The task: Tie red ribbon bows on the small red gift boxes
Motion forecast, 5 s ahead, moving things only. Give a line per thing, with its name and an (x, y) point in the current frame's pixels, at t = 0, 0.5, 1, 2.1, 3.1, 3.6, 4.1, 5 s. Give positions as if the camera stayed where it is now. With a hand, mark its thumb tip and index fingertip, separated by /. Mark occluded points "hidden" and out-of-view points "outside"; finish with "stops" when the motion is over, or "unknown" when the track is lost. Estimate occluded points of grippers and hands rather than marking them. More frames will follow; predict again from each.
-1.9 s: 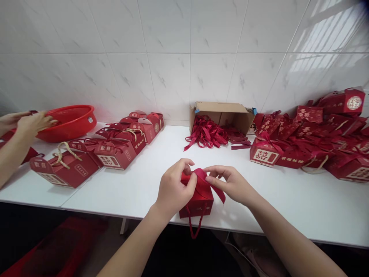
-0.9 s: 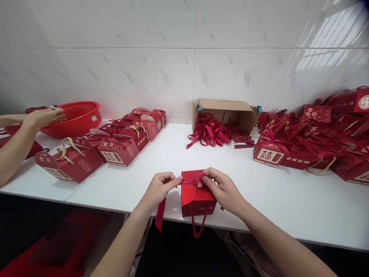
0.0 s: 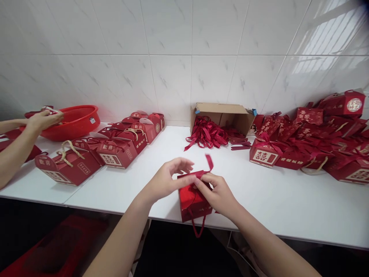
red satin ribbon: (195, 177) (195, 177) (195, 179) (199, 185) (195, 188) (197, 188) (198, 187) (200, 186)
left hand: (196, 175)/(197, 166) (192, 184)/(191, 185) (190, 183)/(191, 186) (193, 185)/(195, 185) (187, 180)/(188, 184) (194, 184)/(191, 189) (195, 181)/(187, 188) (200, 182)/(184, 184)
right hand: (195, 179)/(195, 191) (196, 178)/(202, 179) (198, 185)/(194, 182) (211, 186)/(204, 181) (207, 191)/(191, 197) (209, 190)/(192, 200) (210, 190)/(192, 200) (205, 184)/(209, 181)

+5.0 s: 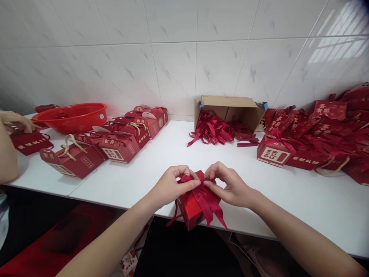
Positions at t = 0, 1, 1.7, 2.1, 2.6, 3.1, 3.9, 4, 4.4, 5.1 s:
small red gift box with cord handle: (198, 202) (200, 201) (197, 204) (197, 203) (197, 203) (192, 203) (196, 194) (198, 193) stops
red satin ribbon: (201, 186) (201, 188) (198, 187) (200, 189) (200, 191) (190, 189) (199, 181) (200, 180) (200, 179) (195, 181)
left hand: (202, 182)/(184, 183) (200, 189)/(188, 187) (196, 181)/(181, 187) (197, 186)/(180, 193) (198, 188)/(184, 189) (188, 187)/(183, 188) (197, 180)/(193, 181) (199, 178)/(195, 180) (194, 170)/(188, 177) (194, 172)/(185, 181)
right hand: (207, 184)/(212, 181) (212, 179)/(210, 168) (203, 182)/(203, 183) (206, 183)/(208, 186) (207, 182)/(210, 184) (204, 182)/(206, 187) (208, 178)/(209, 180) (209, 177)/(211, 178) (211, 172)/(207, 168) (198, 181)/(199, 184)

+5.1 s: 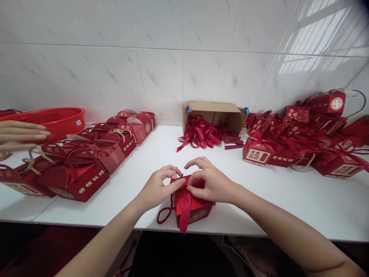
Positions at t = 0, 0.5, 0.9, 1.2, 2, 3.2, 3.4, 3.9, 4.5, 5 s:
small red gift box with cord handle: (192, 202) (207, 185) (276, 179) (324, 180) hidden (306, 171) (306, 171) hidden hidden hidden
red satin ribbon: (186, 189) (202, 171) (278, 167) (321, 162) hidden hidden hidden hidden hidden hidden
small red gift box with cord handle: (78, 177) (78, 177) (78, 177) (78, 177) (78, 186) (177, 187) (176, 186) (178, 187) (178, 186) (180, 183)
red satin ribbon: hidden hidden hidden hidden (182, 147) (227, 160) (248, 166) (220, 186) (214, 187) (196, 170)
left hand: (185, 179)/(176, 190) (177, 180)/(176, 167) (173, 197)/(172, 196) (173, 198)/(174, 198) (86, 190)/(84, 179) (169, 162)/(174, 167) (164, 161)/(169, 167) (171, 174)/(178, 171) (172, 168)/(172, 175) (163, 164)/(164, 165)
right hand: (190, 189)/(191, 192) (208, 172)/(208, 175) (282, 166)/(277, 166) (314, 154)/(309, 154) (183, 155)/(179, 149) unknown

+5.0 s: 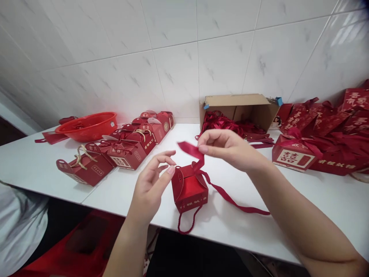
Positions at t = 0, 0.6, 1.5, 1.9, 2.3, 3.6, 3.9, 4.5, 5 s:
small red gift box with cord handle: (190, 189) (187, 191) (188, 200) (187, 200) (186, 201) (190, 194) (190, 194) (189, 193) (193, 191)
red satin ribbon: (208, 177) (210, 184) (198, 197) (195, 196) (190, 197) (197, 181) (189, 178) (191, 179) (193, 178)
left hand: (174, 167)/(175, 167) (167, 184)/(162, 180) (164, 191)/(159, 185) (163, 190)/(159, 185) (163, 191)/(158, 184) (170, 182)/(169, 193) (156, 176)/(148, 189) (161, 182)/(146, 193) (173, 185)/(164, 197)
right hand: (199, 150)/(201, 153) (210, 142)/(208, 138) (180, 181)/(174, 179) (175, 183)/(170, 183) (175, 182)/(165, 185) (205, 182)/(209, 187) (214, 175)/(217, 176) (225, 173)/(228, 183) (226, 180)/(226, 186)

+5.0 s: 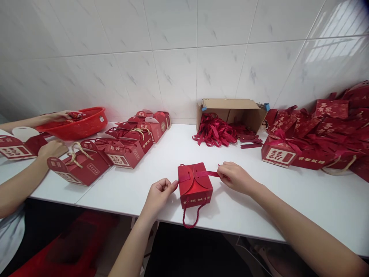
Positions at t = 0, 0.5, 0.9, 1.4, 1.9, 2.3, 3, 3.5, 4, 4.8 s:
left hand: (177, 180)/(168, 192) (171, 179)/(161, 190) (155, 184)/(154, 185) (163, 182)/(162, 172) (148, 178)/(147, 176) (129, 156)/(123, 158) (159, 121)/(159, 120) (162, 111)/(163, 118) (164, 107)/(163, 115) (166, 107)/(166, 114)
right hand: (224, 175)/(224, 180) (226, 176)/(225, 182) (221, 186)/(228, 187) (224, 171)/(220, 174) (230, 168)/(234, 169) (243, 146)/(243, 145) (230, 104)/(224, 108) (221, 97)/(219, 114) (219, 99)/(214, 116) (220, 100)/(213, 116)

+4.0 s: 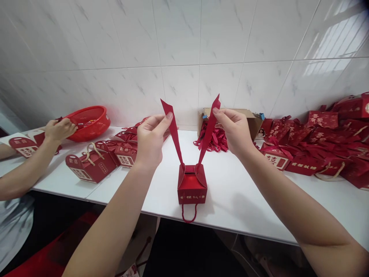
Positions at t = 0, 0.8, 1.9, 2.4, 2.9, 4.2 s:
red satin ribbon: (191, 168) (192, 168) (186, 153) (189, 155) (190, 174) (191, 175)
left hand: (173, 114)/(171, 120) (174, 114)/(173, 119) (187, 127)/(187, 123) (153, 147)/(155, 144) (162, 172)/(162, 171) (185, 177)/(181, 177)
right hand: (214, 109)/(211, 121) (215, 110)/(210, 121) (198, 132)/(187, 136) (230, 149)/(229, 153) (227, 166)/(224, 162) (200, 174)/(213, 180)

